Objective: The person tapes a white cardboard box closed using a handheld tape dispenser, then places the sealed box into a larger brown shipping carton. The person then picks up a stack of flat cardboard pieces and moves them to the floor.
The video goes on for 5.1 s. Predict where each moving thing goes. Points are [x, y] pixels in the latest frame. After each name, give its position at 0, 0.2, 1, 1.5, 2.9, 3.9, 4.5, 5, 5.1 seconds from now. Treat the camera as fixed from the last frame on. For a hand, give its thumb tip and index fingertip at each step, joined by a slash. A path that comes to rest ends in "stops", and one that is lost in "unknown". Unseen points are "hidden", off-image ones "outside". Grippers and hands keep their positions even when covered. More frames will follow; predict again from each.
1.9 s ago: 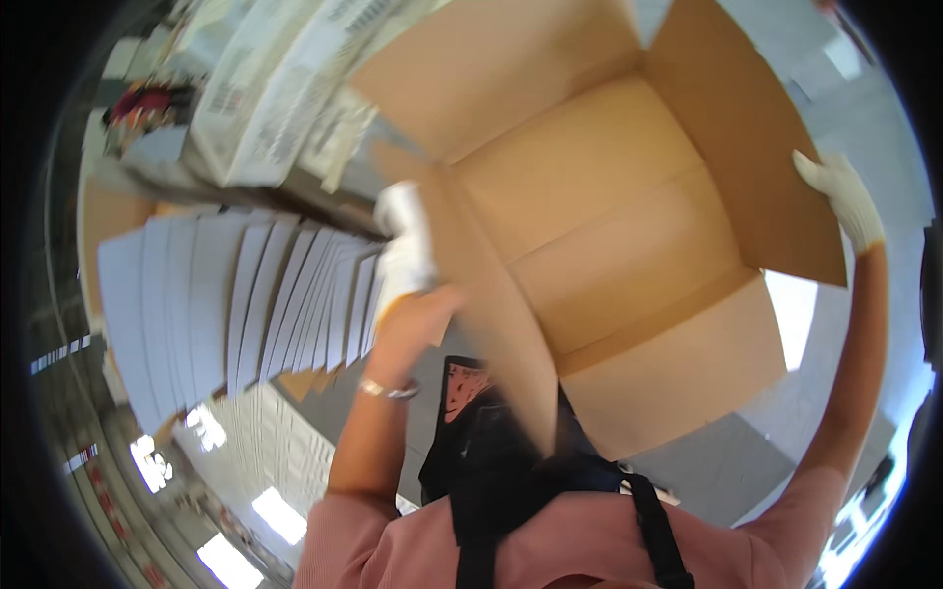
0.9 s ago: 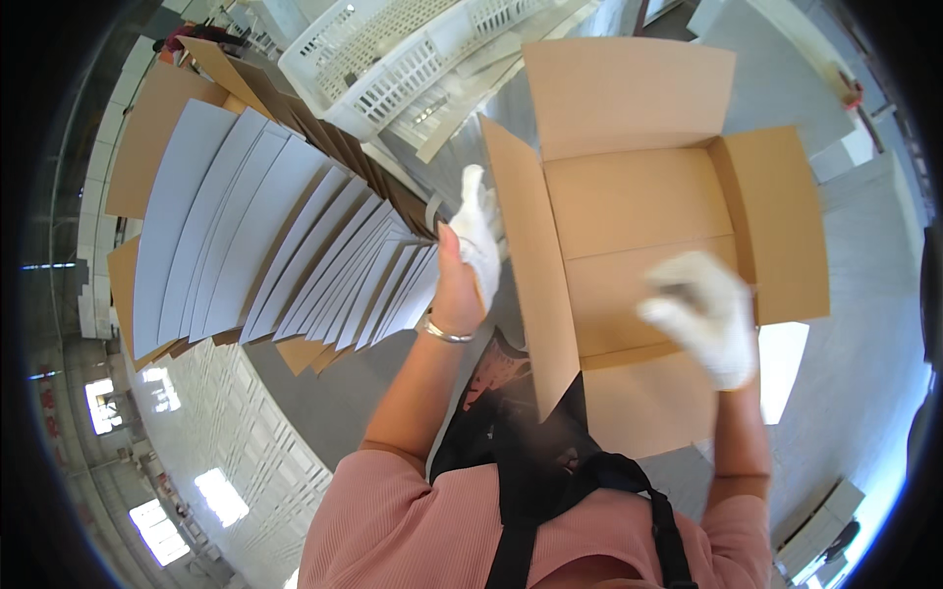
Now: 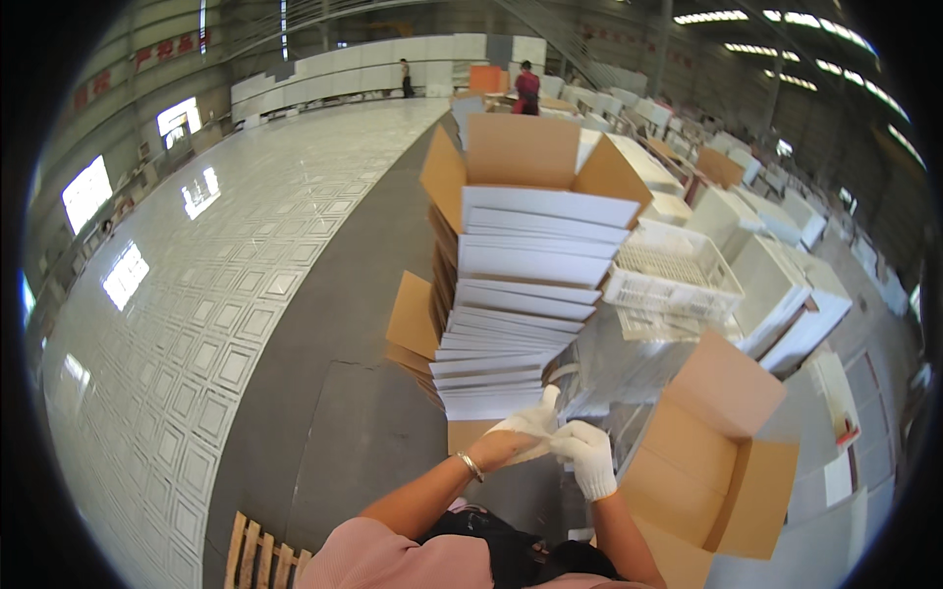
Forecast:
open brown cardboard box: [693, 471] [693, 471] [693, 471] [693, 471] [558, 153] [548, 226] [659, 200] stops
left hand: [536, 452]/[544, 429] [522, 427]/[522, 391] [550, 363]/[533, 336] [659, 431]/[619, 406] [394, 130]/[400, 130] [424, 181]/[418, 188] [349, 235]/[351, 245] [375, 235]/[376, 245] [390, 240]/[392, 249]
right hand: [555, 442]/[554, 446] [500, 447]/[501, 445] [481, 427]/[487, 427] outside [661, 166]/[667, 175] [542, 214]/[547, 207] [601, 228]/[632, 211] [397, 319]/[401, 331] [397, 273]/[403, 288]

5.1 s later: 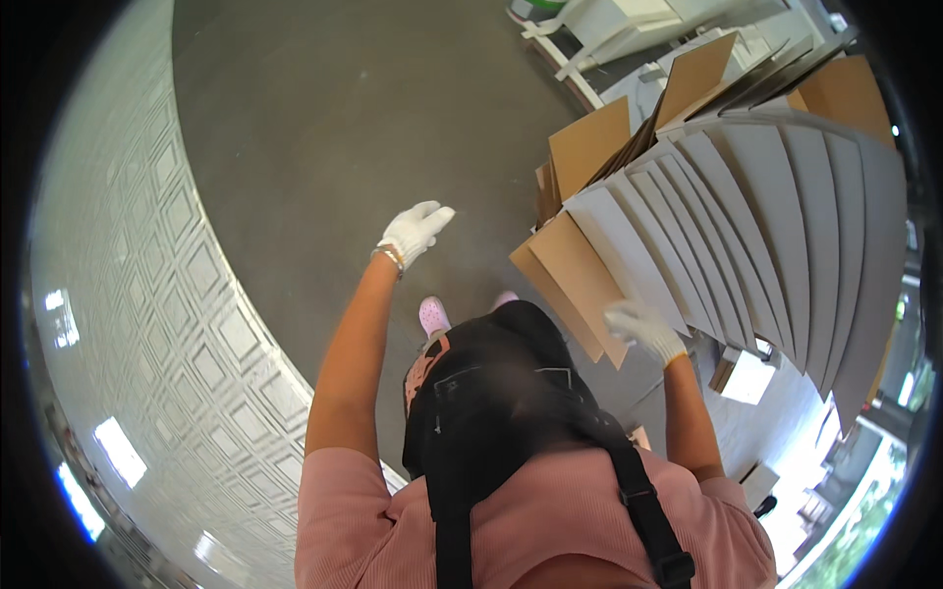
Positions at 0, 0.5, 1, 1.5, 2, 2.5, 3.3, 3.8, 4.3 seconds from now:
tall stack of nested white and brown cardboard boxes: [725, 233] [725, 233] [666, 221] [660, 262] [660, 261] [647, 267] [633, 253] [622, 233] [614, 279]
left hand: [452, 214]/[440, 210] [516, 159]/[498, 164] [541, 184]/[524, 192] [570, 218]/[553, 218] [551, 220]/[547, 225] [552, 218]/[542, 220] [549, 207]/[537, 210] [542, 210]/[533, 210] [561, 198]/[543, 188]
right hand: [609, 318]/[606, 314] [551, 115]/[591, 125] [597, 168]/[608, 165] [602, 174]/[615, 181] [601, 183]/[610, 189] [596, 207]/[609, 210] [590, 188]/[600, 192] [590, 192]/[597, 190] [595, 246]/[600, 254]

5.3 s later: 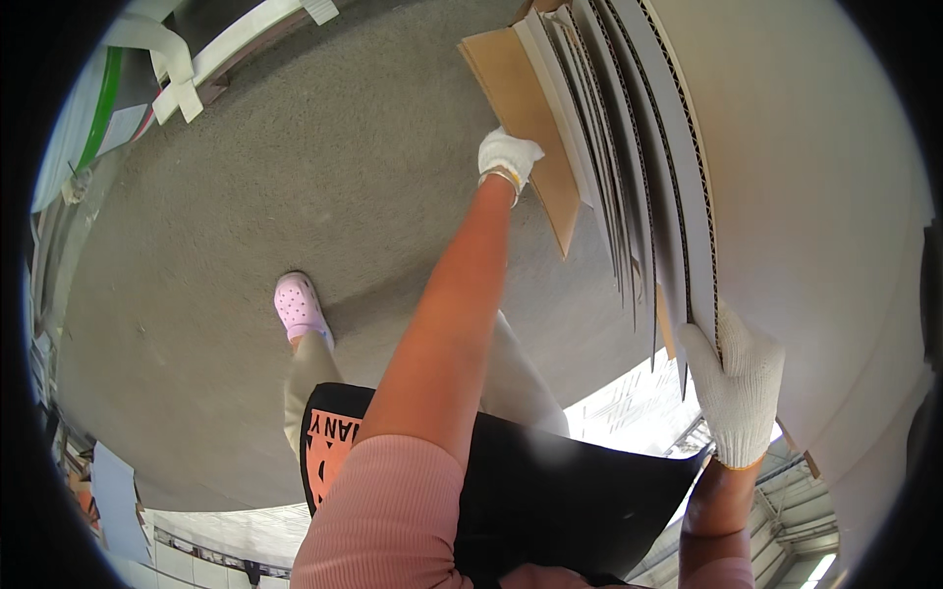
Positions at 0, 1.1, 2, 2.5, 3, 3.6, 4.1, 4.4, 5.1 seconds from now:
tall stack of nested white and brown cardboard boxes: [722, 191] [384, 444] [166, 430] hidden hidden hidden hidden hidden hidden
left hand: [536, 150]/[527, 144] [237, 333]/[237, 312] [143, 349]/[149, 333] unknown
right hand: [693, 337]/[696, 291] outside/[214, 581] [122, 478]/[117, 464] [171, 553]/[168, 541] [339, 579]/[346, 565] [355, 534]/[358, 528] [573, 511]/[571, 501] [585, 482]/[585, 477] [806, 304]/[807, 296]

